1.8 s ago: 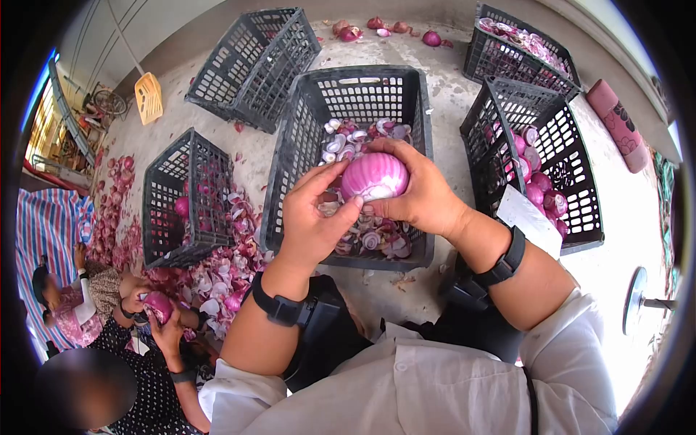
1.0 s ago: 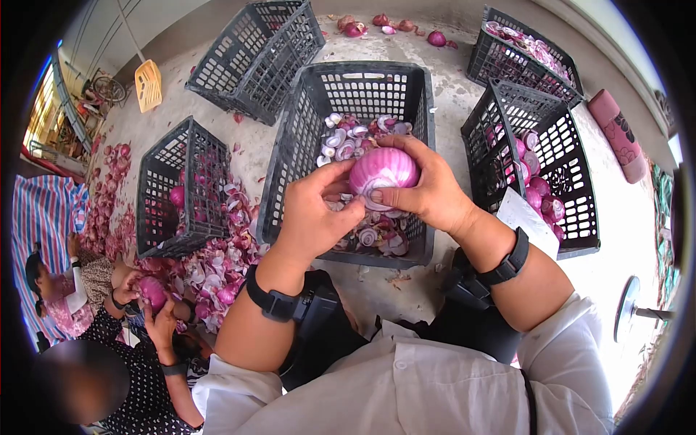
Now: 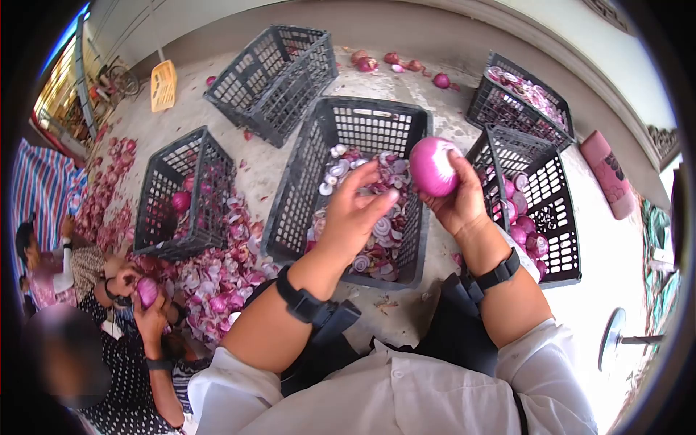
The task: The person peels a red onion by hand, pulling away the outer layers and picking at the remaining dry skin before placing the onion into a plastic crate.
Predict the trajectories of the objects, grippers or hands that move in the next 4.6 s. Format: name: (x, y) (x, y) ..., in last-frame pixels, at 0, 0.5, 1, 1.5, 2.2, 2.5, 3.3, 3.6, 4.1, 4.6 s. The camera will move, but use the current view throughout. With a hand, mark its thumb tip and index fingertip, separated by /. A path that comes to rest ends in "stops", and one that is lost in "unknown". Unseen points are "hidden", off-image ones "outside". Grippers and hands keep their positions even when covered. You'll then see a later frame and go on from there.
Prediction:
red onion: (435, 166) (407, 190) (399, 200) (397, 209) (400, 215) (400, 215) (401, 217) (396, 222) (393, 221) (408, 203)
left hand: (391, 193)/(378, 164) (391, 204)/(382, 181) (385, 210)/(379, 187) (377, 221)/(379, 201) (377, 225)/(379, 211) (380, 218)/(379, 208) (382, 213)/(381, 196) (379, 224)/(377, 204) (372, 220)/(371, 204) (368, 196)/(369, 188)
right hand: (453, 150)/(433, 148) (412, 183)/(406, 166) (391, 191)/(395, 177) (385, 203)/(392, 191) (385, 210)/(394, 193) (387, 204)/(393, 195) (390, 199)/(389, 198) (383, 209)/(393, 200) (380, 211)/(389, 201) (407, 186)/(398, 179)

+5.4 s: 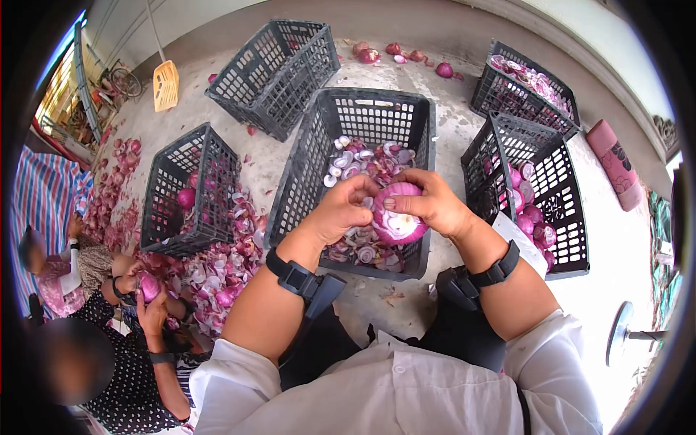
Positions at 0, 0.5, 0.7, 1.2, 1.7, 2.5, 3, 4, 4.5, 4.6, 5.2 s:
red onion: (399, 213) (400, 213) (406, 203) (406, 183) (397, 189) (393, 197) (399, 196) (391, 196) (394, 196) (393, 196) (399, 192)
left hand: (371, 217)/(378, 194) (375, 218)/(380, 196) (366, 208)/(372, 194) (378, 187)/(385, 177) (383, 199)/(380, 174) (374, 212)/(381, 187) (369, 203)/(377, 181) (373, 208)/(373, 182) (376, 203)/(374, 178) (376, 201)/(374, 177) (385, 196)/(379, 170)
right hand: (386, 205)/(388, 190) (387, 208)/(389, 190) (402, 179)/(390, 180) (413, 173)/(400, 155) (389, 214)/(389, 162) (385, 222)/(388, 179) (397, 201)/(389, 171) (379, 199)/(390, 176) (381, 197)/(392, 173) (380, 197)/(392, 174) (394, 176)/(392, 166)

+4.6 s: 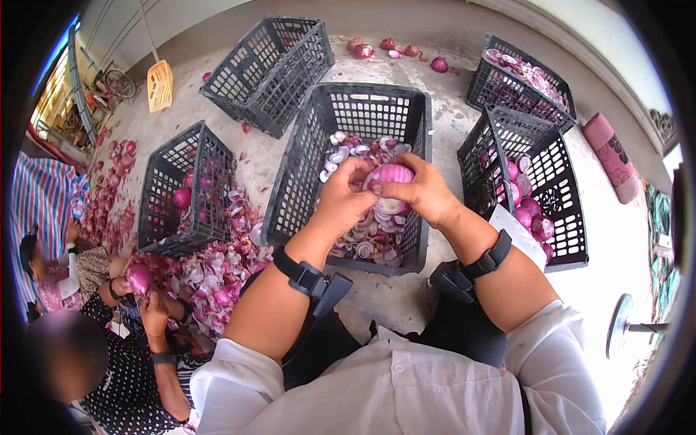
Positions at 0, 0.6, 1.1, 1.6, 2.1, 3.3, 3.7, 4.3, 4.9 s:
red onion: (390, 188) (396, 184) (395, 190) (395, 187) (394, 187) (399, 175) (394, 180) (394, 179) (386, 183)
left hand: (374, 194)/(371, 170) (383, 188)/(376, 162) (371, 195)/(374, 173) (373, 189)/(373, 167) (371, 199)/(375, 168) (357, 186)/(366, 168) (368, 179)/(373, 161) (376, 193)/(371, 168) (371, 195)/(363, 171)
right hand: (378, 189)/(389, 167) (392, 167)/(389, 159) (385, 174)/(386, 169) (392, 165)/(385, 164) (389, 171)/(387, 166) (408, 141)/(389, 150) (404, 146)/(390, 155) (383, 187)/(389, 151) (372, 191)/(383, 158)

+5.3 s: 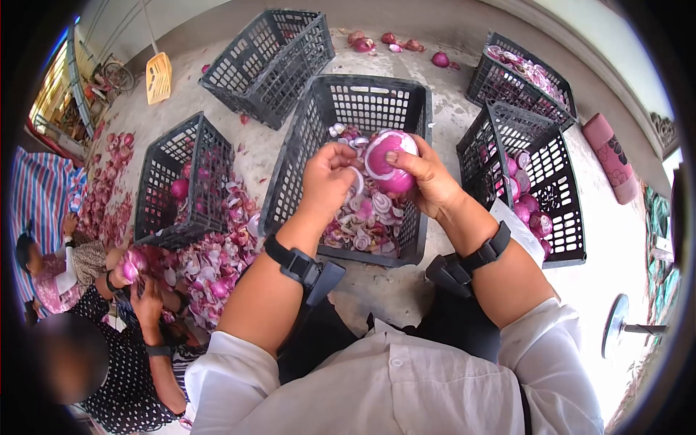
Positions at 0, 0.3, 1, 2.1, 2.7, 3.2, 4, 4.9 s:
red onion: (391, 161) (393, 158) (388, 170) (392, 148) (384, 168) (378, 170) (395, 144) (389, 157)
left hand: (351, 174)/(355, 154) (372, 164)/(374, 157) (367, 179)/(366, 160) (370, 148)/(376, 151) (364, 167)/(365, 155) (359, 166)/(364, 151) (355, 161)/(365, 151) (374, 161)/(369, 141)
right hand: (387, 154)/(386, 141) (397, 148)/(389, 137) (381, 183)/(383, 144) (386, 151)/(393, 127) (379, 196)/(380, 139) (377, 192)/(376, 142) (381, 154)/(399, 120) (377, 158)/(391, 131)

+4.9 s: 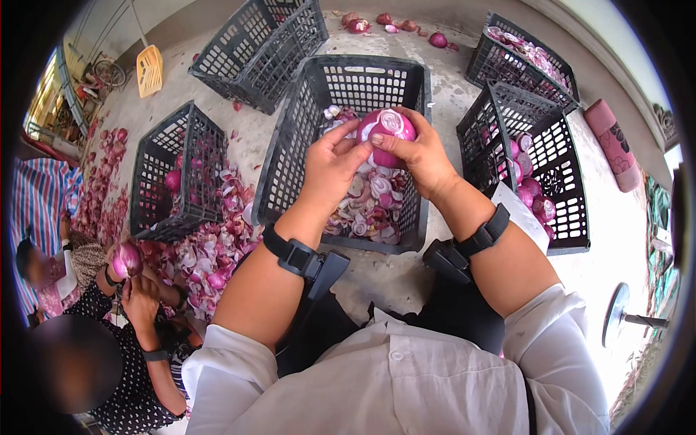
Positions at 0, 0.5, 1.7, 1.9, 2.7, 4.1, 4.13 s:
red onion: (386, 138) (389, 133) (388, 133) (382, 144) (387, 155) (387, 130) (387, 131)
left hand: (370, 143)/(364, 121) (354, 153)/(360, 130) (372, 145)/(361, 118) (373, 148)/(360, 124) (375, 144)/(363, 131) (321, 131)/(317, 129) (322, 131)/(318, 129)
right hand: (373, 139)/(387, 111) (390, 120)/(387, 114) (392, 132)/(386, 109) (377, 162)/(375, 116) (372, 167)/(376, 131) (369, 151)/(387, 100) (372, 150)/(389, 101)

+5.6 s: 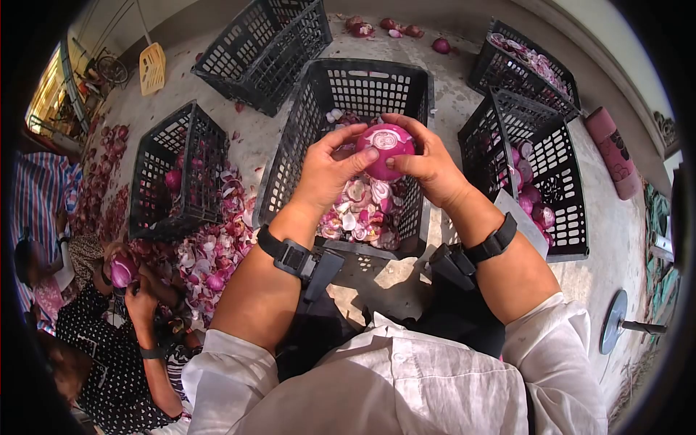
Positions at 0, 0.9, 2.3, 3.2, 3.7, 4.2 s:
left hand: (374, 151)/(366, 127) (366, 167)/(366, 159) (366, 139)/(368, 136) (366, 137)/(374, 138) (361, 135)/(371, 132) (355, 139)/(361, 132)
right hand: (388, 162)/(383, 120) (379, 188)/(388, 141) (375, 170)/(389, 129) (382, 150)/(396, 115) (380, 142)/(390, 124) (384, 135)/(387, 126)

